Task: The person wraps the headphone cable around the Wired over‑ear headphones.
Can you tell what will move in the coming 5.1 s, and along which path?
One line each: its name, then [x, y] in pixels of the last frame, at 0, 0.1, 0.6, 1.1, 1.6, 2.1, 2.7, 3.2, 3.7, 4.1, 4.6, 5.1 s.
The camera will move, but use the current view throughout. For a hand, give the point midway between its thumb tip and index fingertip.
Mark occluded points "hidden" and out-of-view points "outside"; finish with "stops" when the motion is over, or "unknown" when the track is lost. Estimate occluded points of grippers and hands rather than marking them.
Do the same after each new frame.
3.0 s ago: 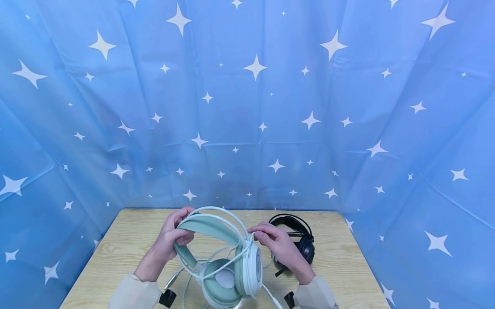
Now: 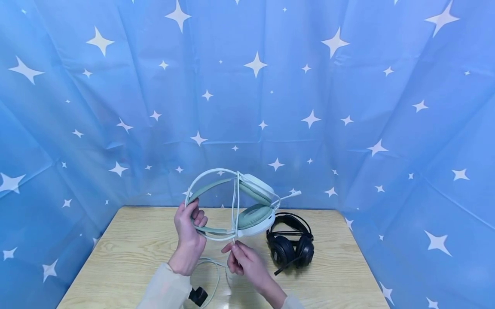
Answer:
mint green and white wired headphones: [235, 206] [235, 206] [230, 206] [228, 208] [227, 213] [225, 219] [222, 229] [218, 230] [218, 238] [220, 241] [225, 248] [228, 250]
left hand: [202, 203] [202, 203] [203, 202] [207, 205] [211, 209] [212, 212] [210, 215] [206, 216] [209, 219] [207, 218] [206, 223] [207, 223]
right hand: [234, 250] [233, 251] [232, 258] [241, 252] [252, 244] [266, 234] [269, 235] [272, 237] [271, 234] [270, 226] [267, 222] [264, 223]

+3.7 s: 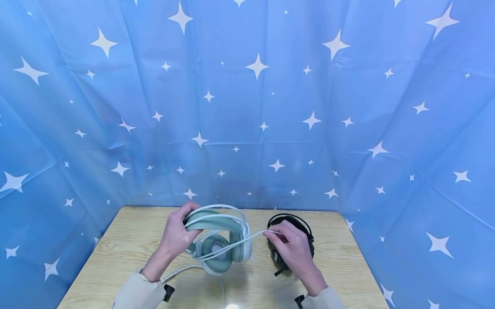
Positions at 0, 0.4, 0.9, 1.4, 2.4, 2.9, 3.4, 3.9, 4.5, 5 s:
mint green and white wired headphones: [219, 239] [221, 241] [225, 248] [228, 250] [241, 246] [244, 224] [244, 213] [242, 206] [241, 206] [237, 202]
left hand: [210, 219] [208, 218] [207, 223] [208, 223] [210, 217] [207, 208] [208, 205] [209, 202] stops
right hand: [272, 235] [270, 226] [267, 223] [265, 223] [262, 231] unknown

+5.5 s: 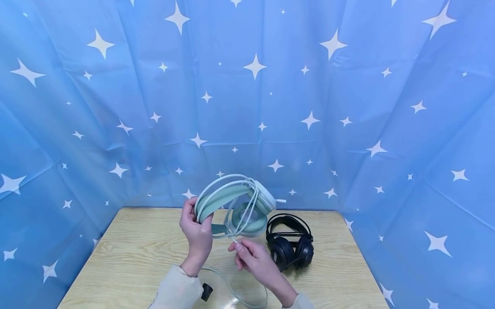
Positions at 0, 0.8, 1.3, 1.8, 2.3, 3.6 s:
mint green and white wired headphones: [234, 206] [227, 215] [224, 223] [223, 231] [222, 236] [231, 251]
left hand: [213, 205] [211, 210] [210, 209] [209, 212] [211, 215] [212, 219]
right hand: [239, 250] [265, 236] [269, 229] [270, 226] [268, 224] [261, 221]

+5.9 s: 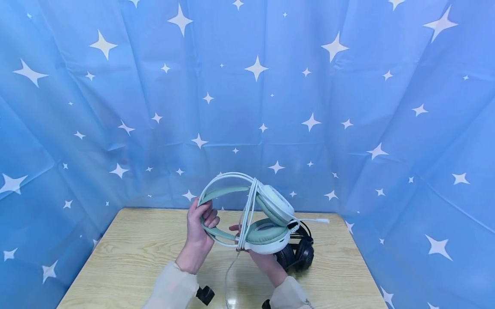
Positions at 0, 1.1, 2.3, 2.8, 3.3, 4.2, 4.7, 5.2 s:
mint green and white wired headphones: [249, 215] [239, 203] [234, 206] [233, 212] [230, 226] [230, 235] [232, 238] [229, 245]
left hand: [213, 204] [207, 199] [217, 204] [218, 208] [219, 215] [219, 215] [220, 216] [218, 219]

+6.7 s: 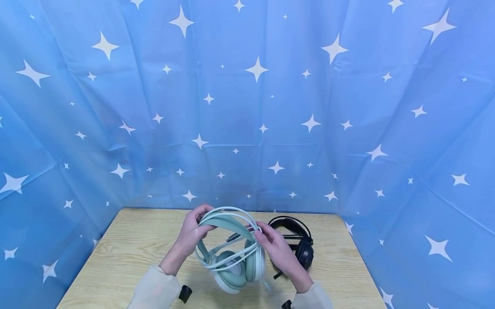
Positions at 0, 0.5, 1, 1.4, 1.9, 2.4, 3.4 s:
mint green and white wired headphones: [231, 249] [232, 248] [227, 256] [222, 262] [227, 250] [227, 242] [228, 243]
left hand: [225, 220] [225, 218] [226, 221] [225, 226] [198, 228] [210, 250] [217, 255]
right hand: [259, 228] [259, 229] [254, 238] [250, 244] [253, 240] [252, 236] [256, 235]

